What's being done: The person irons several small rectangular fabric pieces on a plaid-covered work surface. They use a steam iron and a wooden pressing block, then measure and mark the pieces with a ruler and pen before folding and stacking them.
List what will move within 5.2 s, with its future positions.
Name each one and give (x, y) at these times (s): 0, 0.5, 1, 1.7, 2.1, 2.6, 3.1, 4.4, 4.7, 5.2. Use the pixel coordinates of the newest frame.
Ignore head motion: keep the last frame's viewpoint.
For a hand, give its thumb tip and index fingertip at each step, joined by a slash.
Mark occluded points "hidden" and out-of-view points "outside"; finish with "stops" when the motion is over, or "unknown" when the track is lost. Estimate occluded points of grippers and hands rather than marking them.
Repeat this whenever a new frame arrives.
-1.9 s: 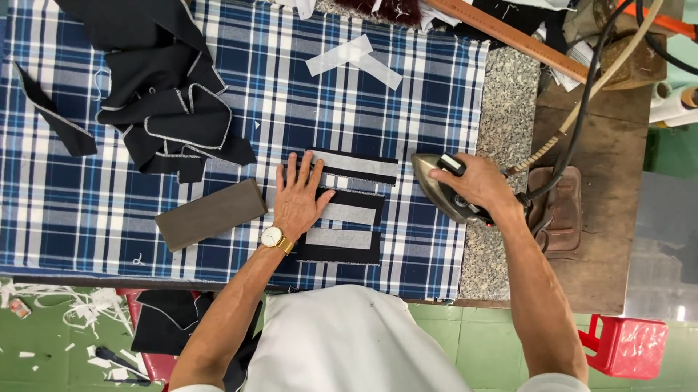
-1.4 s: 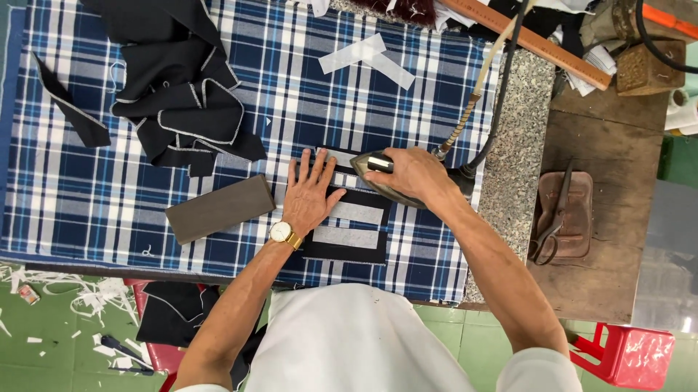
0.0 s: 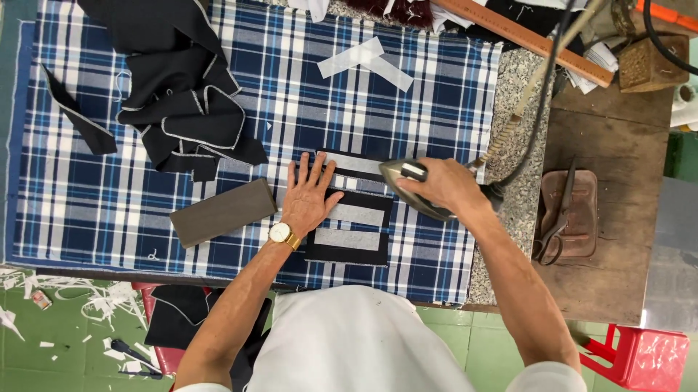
steam iron: (434, 191) (403, 177) (410, 177) (468, 204) (410, 183) (355, 160) (364, 164) (438, 189) (457, 200) (476, 213)
dark wooden pressing block: (224, 212) (224, 212) (224, 212) (224, 212) (224, 212) (221, 214) (222, 214) (237, 211) (310, 180) (370, 165)
left hand: (344, 194)/(333, 162) (343, 191)/(332, 161) (339, 190)/(332, 161) (340, 192)/(332, 162) (331, 193)/(319, 164) (259, 206)/(234, 186) (252, 224)/(223, 193) (245, 234)/(234, 191) (312, 205)/(322, 165) (366, 184)/(383, 159)
right hand: (395, 187)/(414, 185) (364, 176)/(379, 166) (377, 179)/(389, 174) (440, 194)/(459, 193) (370, 183)/(391, 177) (307, 165)/(326, 144) (318, 169)/(335, 153) (400, 185)/(419, 182) (428, 190)/(446, 192) (448, 193)/(466, 201)

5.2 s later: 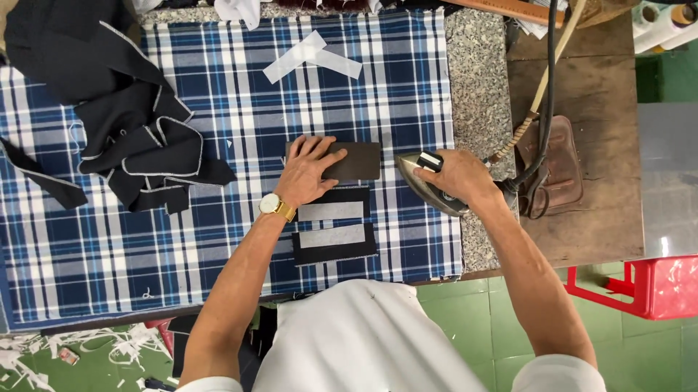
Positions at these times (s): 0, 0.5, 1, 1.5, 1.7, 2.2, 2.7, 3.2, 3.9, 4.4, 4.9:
steam iron: (447, 185) (451, 187) (449, 185) (446, 168) (449, 174) (453, 176) (451, 175) (449, 176) (410, 173) (345, 155) (386, 167)
dark wooden pressing block: (334, 161) (335, 162) (256, 222) (200, 245) stops
black fabric strip with curved end: (328, 162) (328, 162) (328, 162) (328, 162) (334, 160) (363, 150) (360, 143) (332, 148) (242, 169) stops
left hand: (335, 180)/(346, 152) (336, 181)/(346, 152) (267, 236)/(262, 212) (275, 187)/(269, 173) (301, 165)/(297, 147) (356, 149)/(353, 138) (311, 150)/(322, 151) (337, 172)/(328, 150) (325, 191)/(309, 165) (268, 202)/(244, 183) (304, 189)/(289, 163)
right hand: (415, 172)/(435, 175) (411, 177)/(430, 162) (415, 170)/(434, 163) (412, 138)/(437, 134) (412, 148)/(438, 146) (418, 153)/(440, 152) (419, 153)/(440, 150) (417, 153)/(439, 148) (371, 175)/(390, 159) (301, 166)/(317, 146) (346, 163)/(368, 156)

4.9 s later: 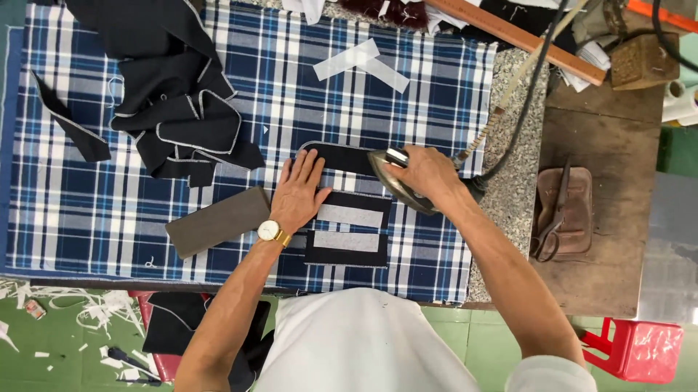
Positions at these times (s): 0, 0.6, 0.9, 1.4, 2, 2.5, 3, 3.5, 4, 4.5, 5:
steam iron: (419, 183) (455, 201) (389, 169) (337, 158) (379, 169) (441, 202) (474, 241) (480, 229) (485, 126) (498, 106) (496, 109)
dark wooden pressing block: (218, 222) (219, 223) (218, 224) (215, 223) (226, 219) (337, 170) (366, 164) stops
left hand: (333, 188)/(323, 159) (254, 205)/(232, 186) (251, 206)/(229, 193) (249, 204)/(227, 193) (239, 240)/(224, 205) (335, 191)/(346, 164) (359, 181)/(371, 158) (357, 183)/(369, 157) stops
right hand: (382, 171)/(402, 169) (420, 185)/(443, 186) (346, 176)/(369, 170) (284, 157)/(306, 140) (334, 157)/(355, 148) (408, 182)/(426, 187) (454, 217)/(469, 227) (458, 207)/(474, 211) (464, 96)/(482, 97) (504, 103)/(532, 69) (486, 133)/(518, 90)

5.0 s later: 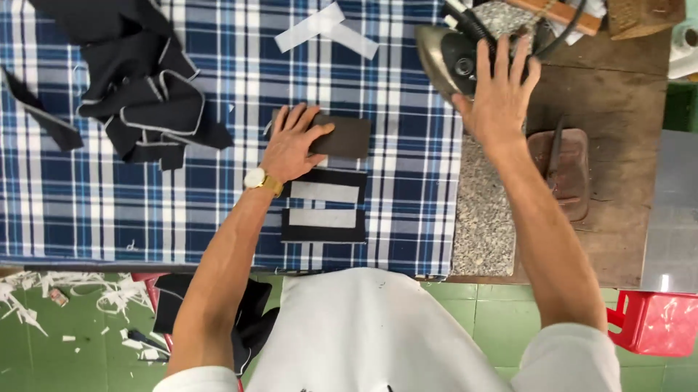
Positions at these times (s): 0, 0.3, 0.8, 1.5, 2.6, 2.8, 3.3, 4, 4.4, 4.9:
dark wooden pressing block: (323, 135) (324, 136) (311, 152) (122, 210) stops
black fabric strip with curved end: (283, 136) (283, 136) (283, 136) (283, 136) (235, 57) (198, 91) stops
black fabric rectangle with white strip: (325, 186) (325, 186) (325, 186) (325, 186) (325, 186) (321, 183) (339, 177) (304, 147) (306, 144) (305, 141)
wooden ruler: (554, 11) (554, 11) (554, 11) (554, 11) (554, 11) (554, 11) (554, 11) (554, 11) outside outside
left hand: (323, 159)/(331, 126) (324, 156)/(333, 128) (312, 176)/(310, 146) (152, 206)/(123, 199) (203, 95)/(199, 80) (236, 151)/(238, 140) (321, 176)/(320, 176) (280, 145)/(275, 133) stops
right hand: (456, 93)/(485, 40) (383, 175)/(391, 153) (345, 188)/(350, 169) (340, 191)/(339, 174) (345, 190)/(347, 174) (346, 187)/(346, 172) (352, 170)/(348, 156) outside outside outside

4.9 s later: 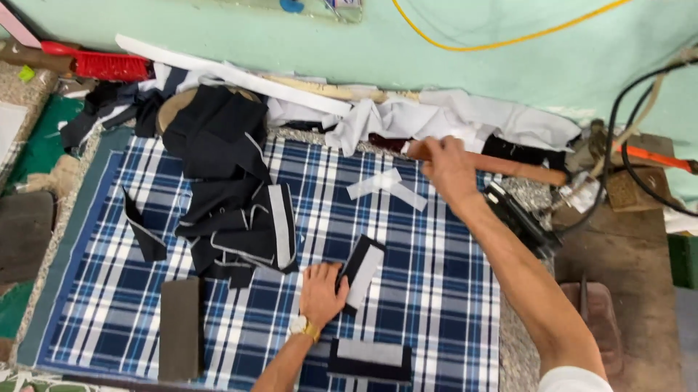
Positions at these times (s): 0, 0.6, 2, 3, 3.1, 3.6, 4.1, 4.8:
wooden ruler: (487, 164) (354, 336) (297, 239) (345, 321) (357, 322) (386, 324) (388, 328) (380, 321)
silver pen: hidden hidden (362, 85) (369, 333) (376, 333) (401, 329) (414, 296) (392, 275)
left hand: (346, 278)/(340, 266) (343, 284)/(344, 275) (321, 261)/(317, 264) (336, 299)/(329, 282) (346, 294)/(337, 279) (362, 299)/(354, 268) (365, 299)/(361, 264) (364, 297)/(360, 263)
right hand: (430, 164)/(427, 144) (338, 371)/(314, 380) (353, 113)/(352, 114) (370, 320)/(361, 318) (376, 321)/(369, 318) (395, 321)/(392, 315) (399, 288)/(398, 283) (385, 276)/(384, 266)

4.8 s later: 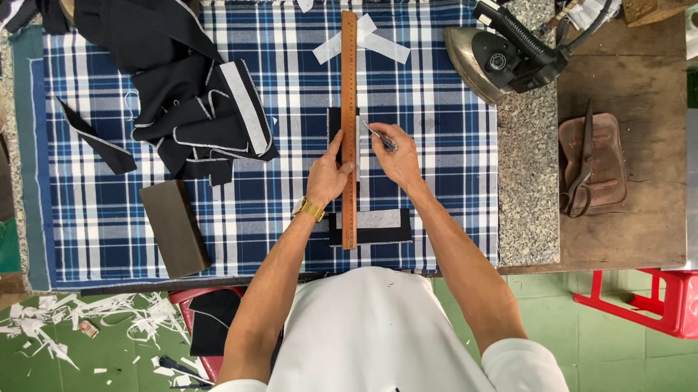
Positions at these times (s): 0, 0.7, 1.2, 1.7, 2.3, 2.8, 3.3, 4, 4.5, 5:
wooden ruler: (349, 131) (349, 131) (348, 131) (348, 131) (348, 132) (347, 127) (348, 132) (346, 133) (289, 119) (284, 134)
silver pen: (378, 135) (379, 135) (377, 134) (374, 132) (372, 132) (371, 192) (371, 104) (397, 196) (433, 164) (433, 177)
left hand: (353, 166)/(343, 131) (352, 166)/(343, 131) (352, 167)/(342, 132) (354, 167)/(343, 131) (354, 166)/(342, 130) (353, 165)/(342, 130) (353, 165)/(343, 131) (352, 169)/(345, 133) (296, 166)/(291, 170) (346, 159)/(331, 157)
right hand: (372, 138)/(368, 127) (372, 138)/(367, 127) (370, 136)/(366, 125) (368, 135)/(363, 124) (366, 132)/(360, 123) (364, 193)/(360, 186) (360, 104)/(364, 110) (393, 199)/(380, 188) (439, 203)/(420, 169) (366, 233)/(360, 212)

